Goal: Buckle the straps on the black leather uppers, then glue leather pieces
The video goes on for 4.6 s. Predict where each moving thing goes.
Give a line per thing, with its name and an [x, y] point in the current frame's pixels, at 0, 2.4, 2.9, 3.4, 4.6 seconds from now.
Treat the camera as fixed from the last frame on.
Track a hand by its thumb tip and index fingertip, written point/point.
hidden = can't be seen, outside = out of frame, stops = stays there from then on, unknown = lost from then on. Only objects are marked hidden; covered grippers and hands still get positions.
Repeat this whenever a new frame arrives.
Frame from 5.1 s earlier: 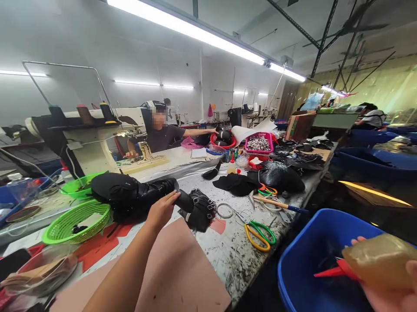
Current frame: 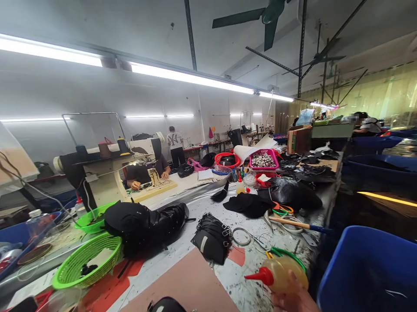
glue squeeze bottle with red nozzle: hidden hidden [281, 221] [262, 261] [257, 279]

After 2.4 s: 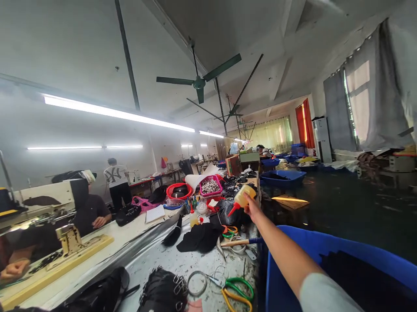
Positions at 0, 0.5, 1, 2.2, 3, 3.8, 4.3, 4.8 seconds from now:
glue squeeze bottle with red nozzle: hidden [229, 257] outside outside outside outside outside outside

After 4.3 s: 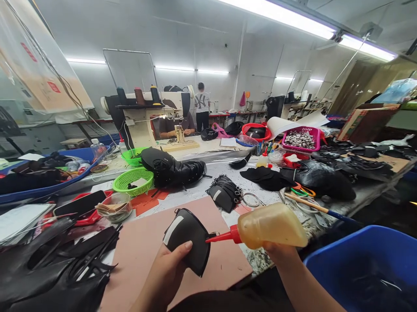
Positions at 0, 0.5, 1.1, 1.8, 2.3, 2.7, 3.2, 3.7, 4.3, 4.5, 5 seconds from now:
glue squeeze bottle with red nozzle: [268, 226] [267, 224] [264, 223] [266, 243] [269, 233] [270, 217] [265, 204] [259, 203] [262, 208] [266, 213] [268, 225]
black leather piece with grey stripe and buckles: [188, 238] [189, 240] [186, 235] [186, 231] [189, 234] [185, 229] [189, 247] [194, 249] [192, 247] [192, 246] [192, 241]
left hand: [192, 237]/[188, 219] [193, 241]/[188, 220] [191, 234]/[191, 226] [189, 231]/[195, 232] [193, 235]/[193, 229] [188, 233]/[189, 214] [186, 244]/[198, 224] [188, 249]/[205, 227] [188, 245]/[202, 223] [189, 242]/[200, 221] [192, 235]/[197, 214]
right hand: [263, 245]/[260, 217] [262, 240]/[258, 216] [262, 238]/[259, 216] [259, 261]/[254, 231] [263, 248]/[260, 221] [275, 234]/[265, 212] [260, 216]/[257, 199] [254, 214]/[258, 196] [261, 218]/[257, 204] [263, 221]/[259, 205] [265, 235]/[260, 215]

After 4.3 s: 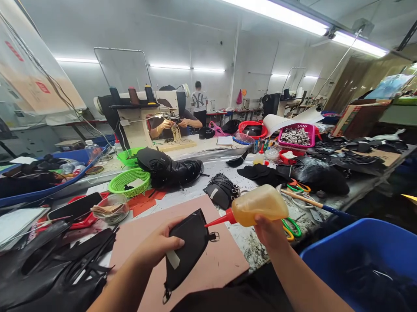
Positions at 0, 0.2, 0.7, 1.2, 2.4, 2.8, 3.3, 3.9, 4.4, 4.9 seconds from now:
glue squeeze bottle with red nozzle: [257, 206] [261, 210] [263, 223] [265, 226] [290, 207] [297, 208] [297, 209] [290, 213] [278, 218] [279, 215]
black leather piece with grey stripe and buckles: [187, 247] [187, 245] [187, 241] [187, 239] [139, 217] [149, 214] stops
black leather piece with grey stripe and buckles: [218, 195] [218, 195] [218, 195] [218, 195] [218, 195] [219, 191] [200, 217] [217, 208] [220, 215] [224, 217]
left hand: [182, 245]/[197, 223] [184, 242]/[195, 221] [187, 235]/[192, 214] [185, 235]/[191, 214] [162, 198]/[159, 192] [218, 193]/[214, 190] [190, 224]/[194, 211] [205, 215]/[201, 214] [208, 221]/[203, 217] [211, 224]/[207, 219]
right hand: [255, 216]/[252, 202] [257, 218]/[254, 203] [259, 233]/[255, 212] [259, 241]/[255, 219] [285, 205]/[287, 197] [294, 207]/[293, 200] [298, 207]/[292, 203] [292, 223]/[284, 204] [271, 231]/[269, 212] [274, 225]/[274, 206]

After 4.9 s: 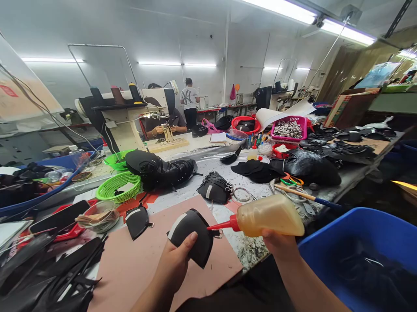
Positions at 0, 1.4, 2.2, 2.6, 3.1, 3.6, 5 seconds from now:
glue squeeze bottle with red nozzle: [267, 217] [269, 235] [271, 226] [271, 223] [264, 213] [261, 216] [269, 231]
black leather piece with grey stripe and buckles: [193, 235] [187, 233] [189, 235] [194, 224] [193, 251] [193, 253] [190, 240]
left hand: [196, 232]/[195, 225] [191, 224]/[191, 221] [179, 224]/[193, 217] [187, 216]/[190, 212] [198, 229]/[199, 230] [199, 230]/[200, 232] [192, 218]/[191, 218]
right hand: [262, 228]/[263, 207] [262, 259]/[257, 230] [266, 240]/[266, 217] [272, 239]/[265, 213] [259, 225]/[265, 202] [253, 227]/[260, 206] [259, 244]/[257, 223]

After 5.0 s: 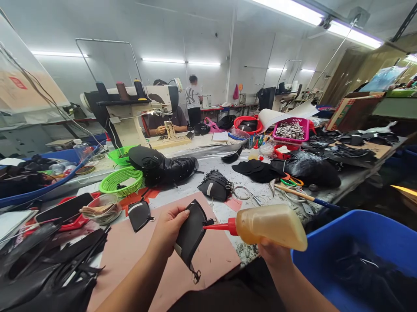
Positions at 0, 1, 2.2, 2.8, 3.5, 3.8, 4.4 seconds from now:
glue squeeze bottle with red nozzle: [268, 226] [277, 203] [293, 210] [290, 216] [289, 213] [288, 216] [286, 228]
black leather piece with grey stripe and buckles: [191, 232] [167, 205] [171, 200] stops
black leather piece with grey stripe and buckles: [213, 188] [213, 188] [207, 205] [206, 216] [205, 215] [204, 212] [201, 207]
left hand: [194, 211]/[193, 212] [161, 183]/[158, 182] [207, 202]/[206, 199] [205, 212]/[204, 210] [203, 212]/[201, 206] [203, 209]/[201, 207] [203, 207]/[202, 207]
right hand: [258, 238]/[256, 218] [267, 205]/[277, 197] [286, 220]/[288, 203] [284, 228]/[280, 209] [284, 222]/[280, 207] [283, 225]/[281, 210] [280, 243]/[276, 222]

